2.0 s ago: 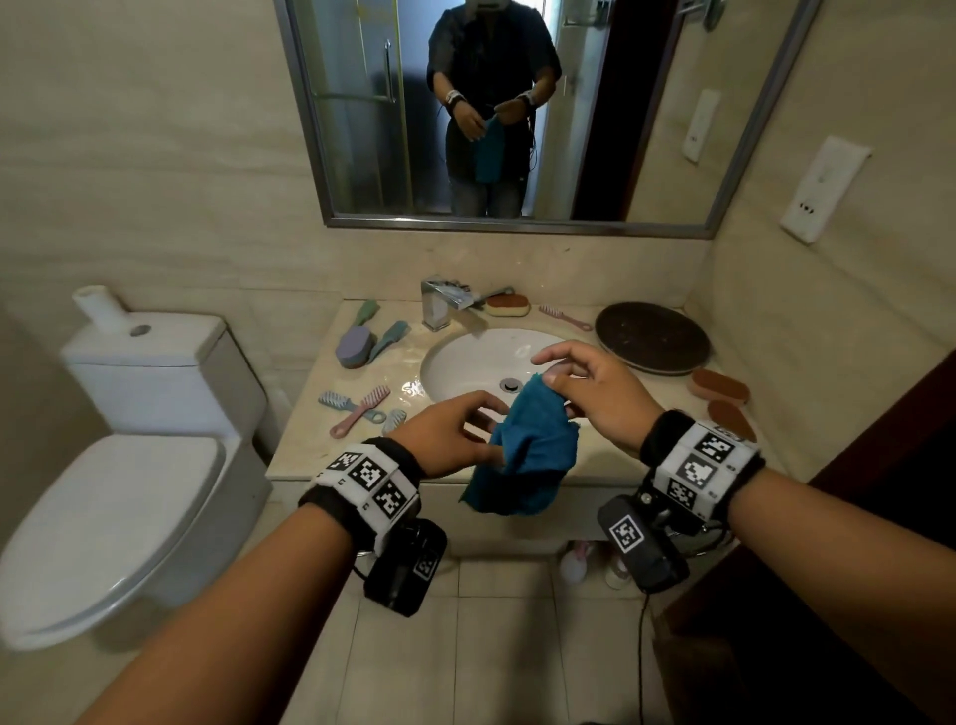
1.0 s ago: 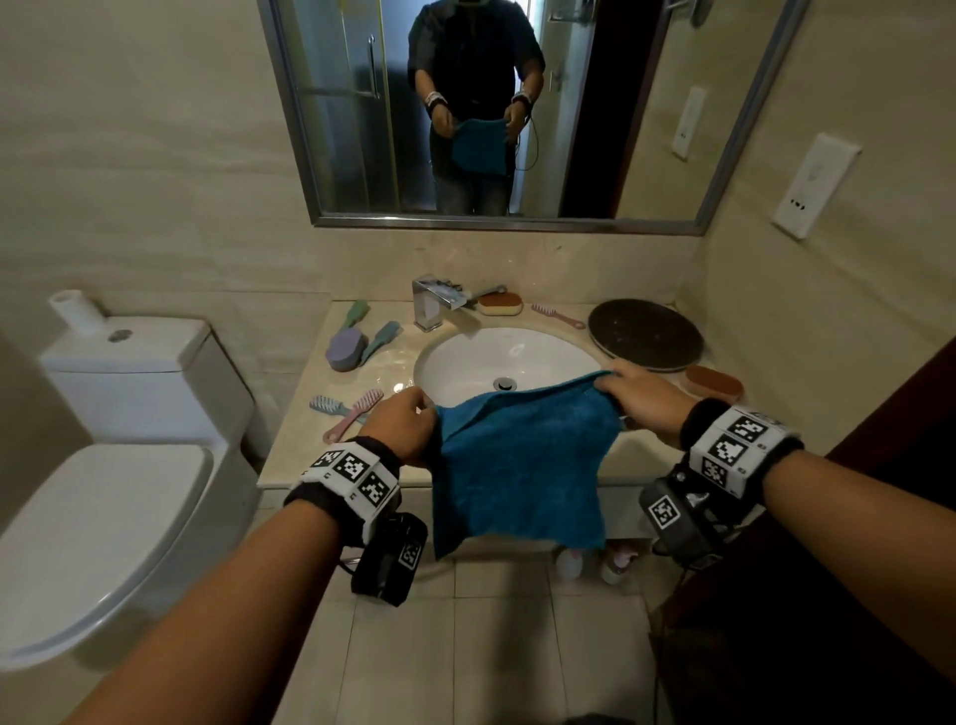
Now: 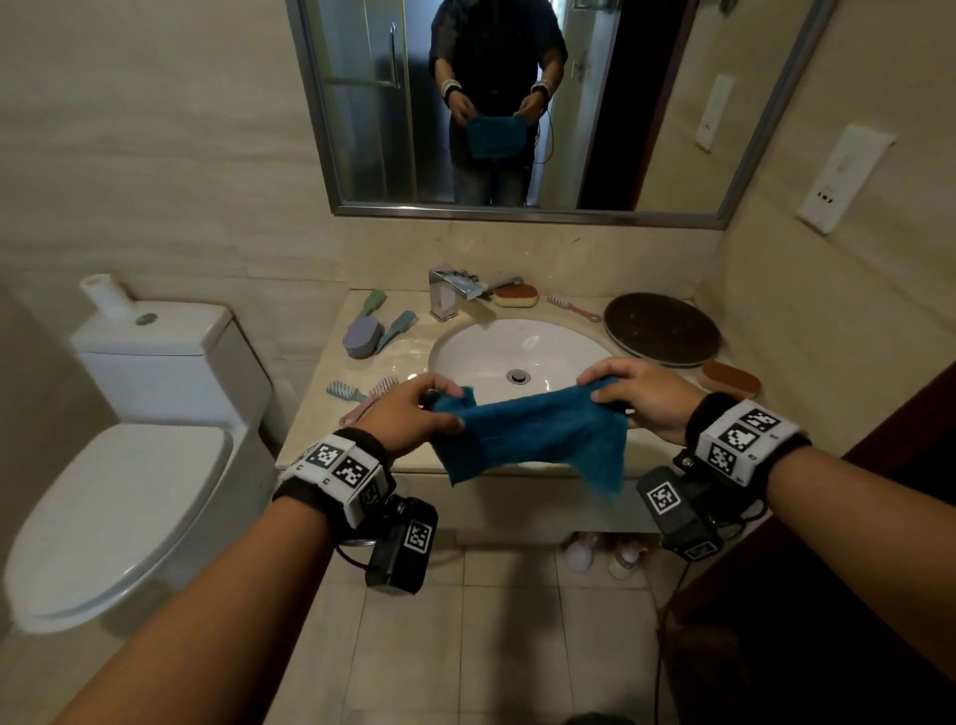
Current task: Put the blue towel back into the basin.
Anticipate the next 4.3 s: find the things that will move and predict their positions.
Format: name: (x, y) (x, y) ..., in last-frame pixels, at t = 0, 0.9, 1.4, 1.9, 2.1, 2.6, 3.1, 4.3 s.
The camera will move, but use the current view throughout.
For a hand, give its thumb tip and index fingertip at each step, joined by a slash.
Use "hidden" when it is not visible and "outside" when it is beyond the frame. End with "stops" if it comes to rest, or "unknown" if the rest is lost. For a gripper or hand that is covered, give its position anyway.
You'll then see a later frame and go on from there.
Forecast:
blue towel: (532, 432) (542, 456) (531, 431) (590, 419) (609, 410) (600, 346) (617, 289) (654, 299)
left hand: (470, 423)/(468, 394) (469, 405)/(471, 412) (527, 427)/(537, 395) (561, 407)/(558, 355) (585, 400)/(589, 375) (579, 328)/(575, 332) (594, 289)/(596, 268) (637, 295)/(637, 283)
right hand: (591, 397)/(575, 381) (573, 386)/(575, 392) (533, 416)/(527, 386) (612, 372)/(596, 364) (628, 396)/(624, 353) (620, 327)/(614, 334) (632, 291)/(639, 269) (674, 300)/(666, 294)

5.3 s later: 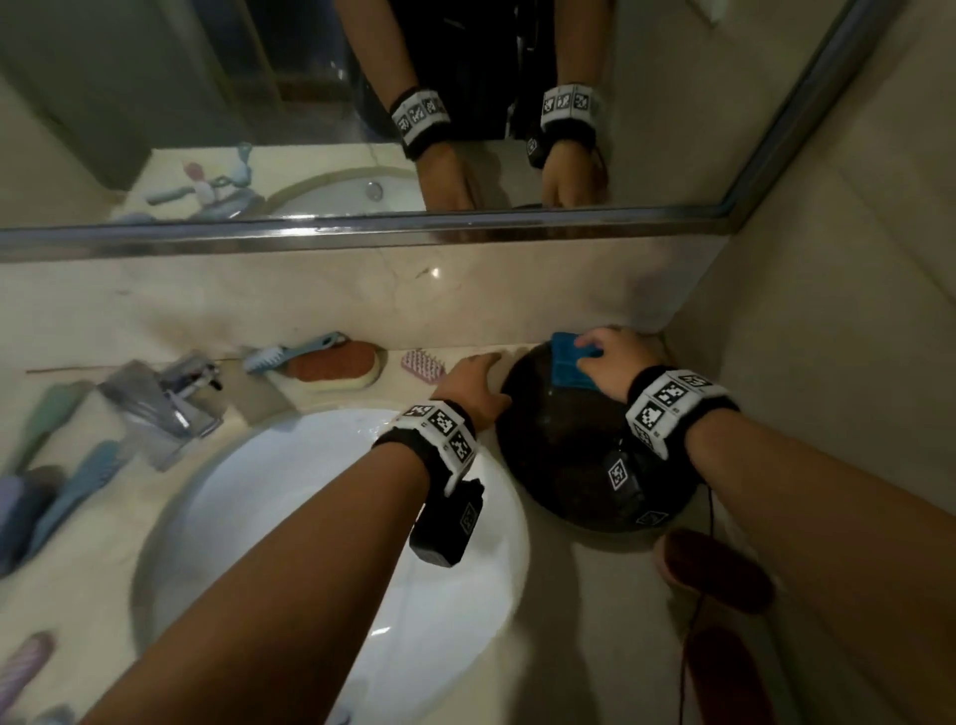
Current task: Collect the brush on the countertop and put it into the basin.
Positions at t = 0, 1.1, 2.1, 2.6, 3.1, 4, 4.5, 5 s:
pink handled brush: (4, 688) (4, 688) (15, 685) outside outside (73, 598) (447, 488) (495, 427)
blue handled brush: outside outside outside (29, 712) outside (173, 667) (597, 545) (607, 464)
left hand: (504, 395)/(491, 349) outside outside outside outside (18, 646)/(27, 646) (440, 507)/(435, 484) (492, 439)/(490, 432)
right hand: (579, 359)/(574, 345) outside/(25, 569) outside/(28, 703) outside/(74, 675) outside/(35, 706) (159, 618)/(197, 566) (567, 512)/(592, 484) (590, 437)/(599, 445)

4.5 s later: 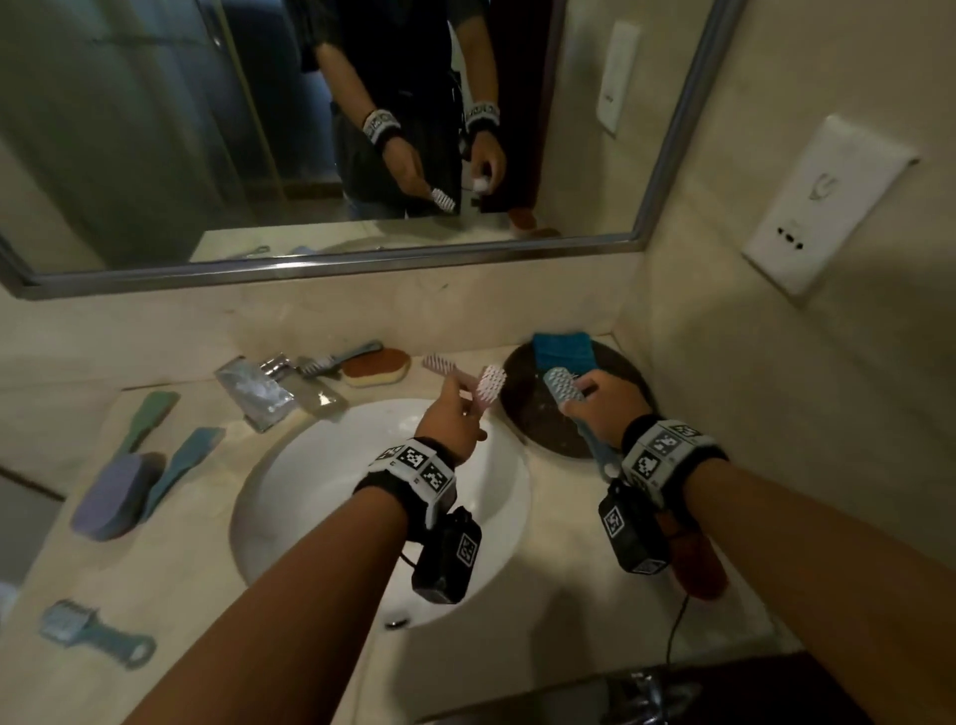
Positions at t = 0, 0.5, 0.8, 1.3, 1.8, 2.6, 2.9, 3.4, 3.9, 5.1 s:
pink handled brush: (482, 398) (506, 372) (509, 372) (516, 377) stops
blue handled brush: (581, 419) (582, 386) (569, 379) (557, 379) (545, 384) (534, 383) stops
left hand: (482, 402)/(475, 393) (505, 379)/(503, 375) (509, 390)/(511, 373) (518, 400)/(511, 379) (513, 396)/(514, 380) (510, 379)/(501, 358) (476, 380)/(463, 349) (402, 439)/(380, 400) (235, 507)/(207, 464) (90, 604)/(71, 585)
right hand: (560, 404)/(574, 393) (569, 374)/(576, 383) (558, 371)/(566, 362) (546, 370)/(553, 361) (538, 373)/(547, 365) (547, 367)/(552, 354) (531, 364)/(538, 338) (484, 427)/(474, 373) (323, 467)/(313, 420) (174, 492)/(174, 454)

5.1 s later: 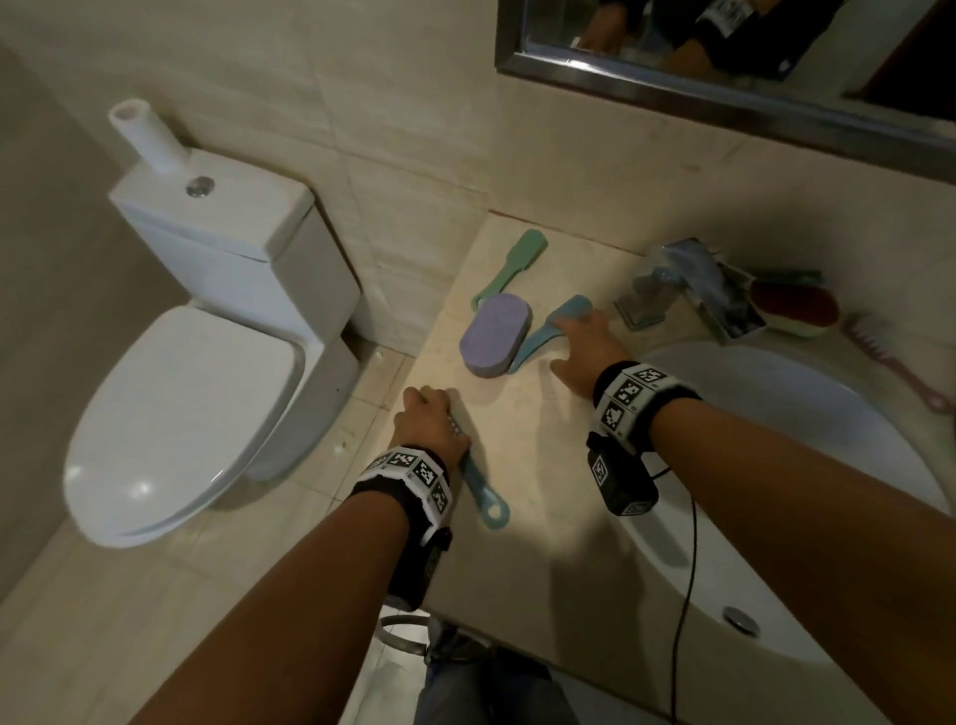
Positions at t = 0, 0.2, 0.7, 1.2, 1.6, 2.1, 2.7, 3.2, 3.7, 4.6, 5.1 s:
blue handled brush: (474, 475) (465, 428) (470, 407) (466, 423) (465, 436) (465, 450) (498, 437) (742, 476) outside outside outside
blue handled brush: (548, 330) (545, 332) (559, 388) (565, 362) (564, 380) (559, 400) (579, 394) (840, 409) outside outside outside
left hand: (464, 436)/(441, 404) (472, 419)/(458, 382) (475, 422)/(465, 382) (471, 449)/(460, 391) (475, 461)/(458, 414) (468, 468)/(457, 423) (504, 449)/(501, 418) (788, 442)/(780, 403) outside outside outside
right hand: (552, 362)/(553, 317) (553, 352)/(545, 313) (552, 369)/(557, 358) (569, 378)/(563, 350) (567, 395)/(554, 363) (557, 424)/(555, 385) (569, 413)/(580, 373) (839, 439)/(832, 379) outside outside outside

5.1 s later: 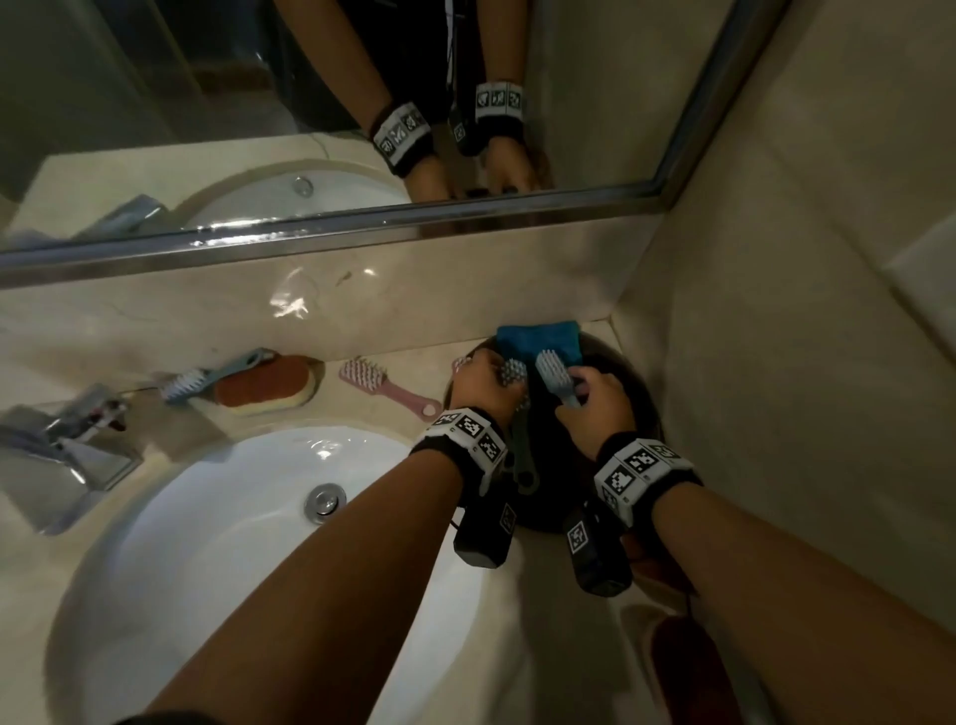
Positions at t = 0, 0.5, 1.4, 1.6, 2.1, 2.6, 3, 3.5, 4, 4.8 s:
blue handled brush: (560, 383) (551, 371) (529, 391) stops
pink handled brush: (390, 389) (390, 389) (390, 389) (390, 389) (390, 389) (392, 406) (389, 408) (385, 382) (550, 391) (572, 390)
left hand: (521, 373)/(499, 361) (517, 358)/(497, 349) (455, 407)/(446, 364) (396, 422)/(393, 373) (344, 406)/(370, 361) (353, 401)/(364, 383) (356, 399)/(359, 378) (362, 384)/(358, 360) (525, 388)/(530, 360) (553, 377)/(572, 345)
right hand: (562, 407)/(568, 373) (567, 389)/(561, 367) (512, 393)/(504, 368) (455, 400)/(447, 376) (407, 408)/(405, 381) (413, 409)/(412, 386) (413, 409)/(409, 397) (415, 396)/(407, 386) (564, 412)/(570, 411) (574, 413)/(584, 423)

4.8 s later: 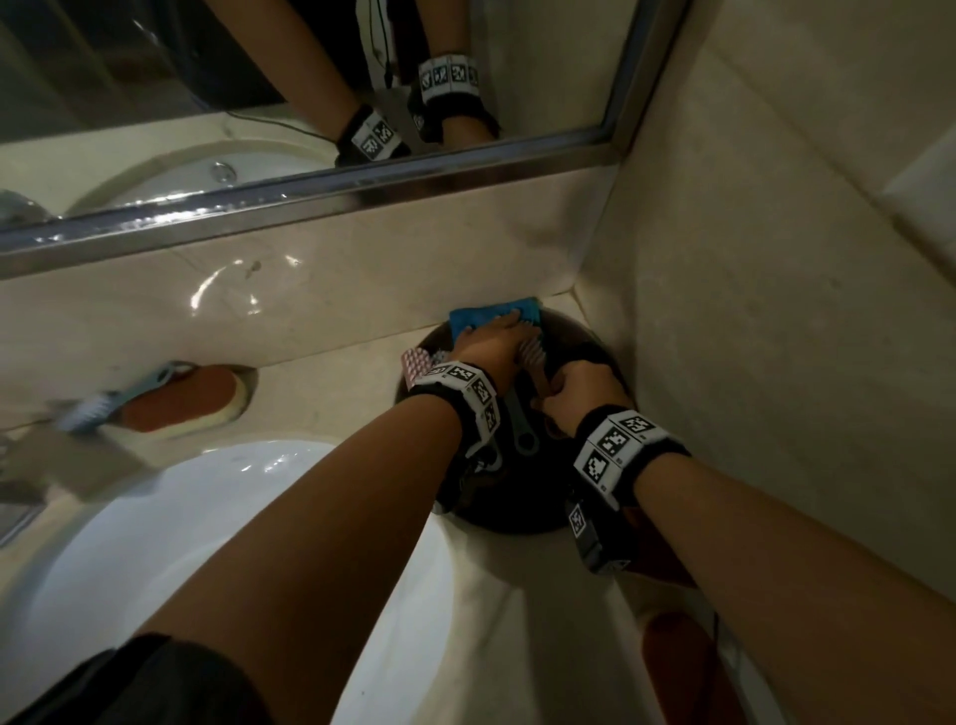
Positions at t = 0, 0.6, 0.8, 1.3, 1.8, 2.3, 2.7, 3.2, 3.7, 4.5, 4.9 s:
pink handled brush: (538, 374) (530, 397) stops
left hand: (515, 361)/(533, 323) (448, 402)/(429, 343) (343, 433)/(321, 353) outside outside outside outside outside outside outside outside
right hand: (542, 399)/(553, 408) (491, 416)/(505, 361) (413, 457)/(432, 371) (184, 702)/(190, 530) outside outside outside outside outside outside outside

